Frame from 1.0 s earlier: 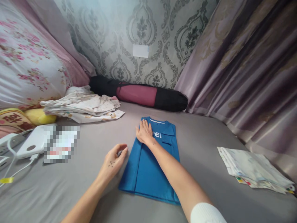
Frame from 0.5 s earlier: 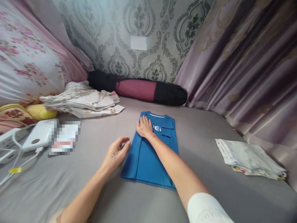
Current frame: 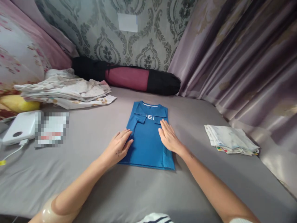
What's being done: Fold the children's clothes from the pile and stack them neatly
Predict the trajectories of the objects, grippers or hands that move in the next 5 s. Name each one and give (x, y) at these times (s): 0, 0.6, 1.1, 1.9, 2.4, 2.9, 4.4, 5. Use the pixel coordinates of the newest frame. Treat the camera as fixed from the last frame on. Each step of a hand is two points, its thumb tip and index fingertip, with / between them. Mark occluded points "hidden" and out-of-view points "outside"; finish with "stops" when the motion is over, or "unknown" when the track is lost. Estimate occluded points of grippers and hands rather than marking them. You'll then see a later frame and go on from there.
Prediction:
blue children's shirt: (148, 134) (148, 134) (148, 134) (148, 133) (149, 132) (148, 132) (148, 127) (149, 127)
left hand: (132, 140)/(134, 132) (139, 150)/(138, 135) (141, 164)/(141, 144) (143, 167)/(144, 161) (135, 161)/(142, 156) (121, 155)/(127, 152) (147, 163)/(150, 143) (143, 159)/(148, 142)
right hand: (160, 129)/(160, 121) (158, 146)/(162, 134) (152, 161)/(153, 143) (150, 170)/(149, 155) (165, 162)/(156, 154) (176, 164)/(165, 157) (148, 162)/(148, 143) (150, 162)/(150, 144)

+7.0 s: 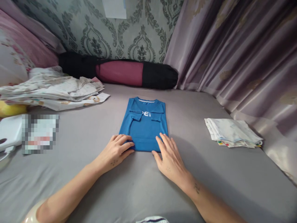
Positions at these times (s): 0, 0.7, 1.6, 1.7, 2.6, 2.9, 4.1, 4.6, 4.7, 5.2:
blue children's shirt: (145, 125) (144, 124) (145, 133) (145, 131) (145, 121) (145, 119) stops
left hand: (132, 150)/(134, 146) (127, 146)/(134, 141) (115, 155)/(127, 149) (118, 147)/(127, 144) (128, 112)/(129, 112) (129, 107)/(130, 107) (135, 103)/(131, 102) (145, 113)/(144, 107) stops
right hand: (155, 151)/(156, 137) (167, 147)/(158, 138) (177, 160)/(163, 153) (173, 152)/(165, 148) (165, 116)/(165, 113) (165, 112)/(164, 110) (165, 105)/(165, 105) (147, 114)/(147, 107) stops

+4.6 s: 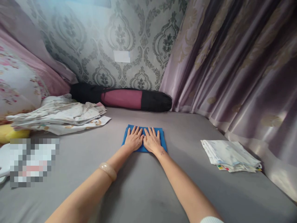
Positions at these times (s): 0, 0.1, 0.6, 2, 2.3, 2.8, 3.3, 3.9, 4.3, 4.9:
left hand: (143, 136)/(142, 129) (143, 136)/(142, 130) (143, 136)/(142, 130) (135, 131)/(131, 126) (135, 132)/(131, 126) (140, 133)/(136, 127) (141, 134)/(137, 128) (143, 138)/(141, 132) (139, 133)/(139, 129) (123, 126)/(125, 125)
right hand: (145, 137)/(145, 129) (145, 137)/(145, 129) (145, 137)/(145, 130) (156, 133)/(159, 128) unknown

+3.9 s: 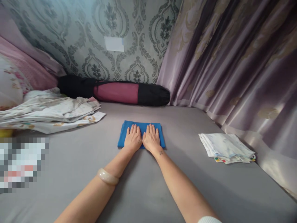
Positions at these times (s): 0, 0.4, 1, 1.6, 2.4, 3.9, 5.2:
left hand: (141, 133)/(138, 127) (137, 129)/(136, 124) (119, 122)/(122, 120) (115, 122)/(117, 121) (113, 122)/(114, 120) (132, 126)/(135, 121) (138, 131)/(136, 125)

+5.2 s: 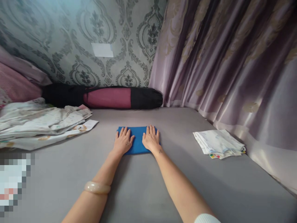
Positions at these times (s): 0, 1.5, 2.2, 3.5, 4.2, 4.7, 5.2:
left hand: (133, 136)/(131, 130) (126, 128)/(125, 127) (126, 131)/(125, 129) (116, 143)/(124, 138) (114, 154)/(128, 147) (119, 161)/(128, 156) (136, 141)/(135, 134)
right hand: (145, 133)/(148, 127) (150, 128)/(149, 126) (150, 131)/(149, 130) (157, 140)/(150, 138) (159, 147)/(150, 148) (157, 154)/(152, 155) (138, 143)/(137, 134)

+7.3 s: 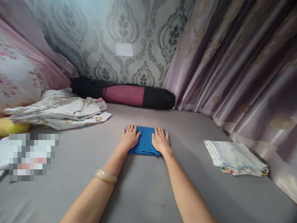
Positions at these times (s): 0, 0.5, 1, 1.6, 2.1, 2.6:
blue children's shirt: (145, 141) (145, 141) (143, 142) (138, 143) stops
left hand: (140, 132)/(137, 126) (139, 132)/(135, 126) (135, 132)/(133, 127) (120, 123)/(122, 122) (119, 125)/(118, 124) (119, 124)/(118, 124)
right hand: (154, 134)/(156, 128) (155, 134)/(157, 128) (157, 134)/(160, 129) (153, 134)/(157, 128) (152, 135)/(156, 129) (143, 135)/(146, 129)

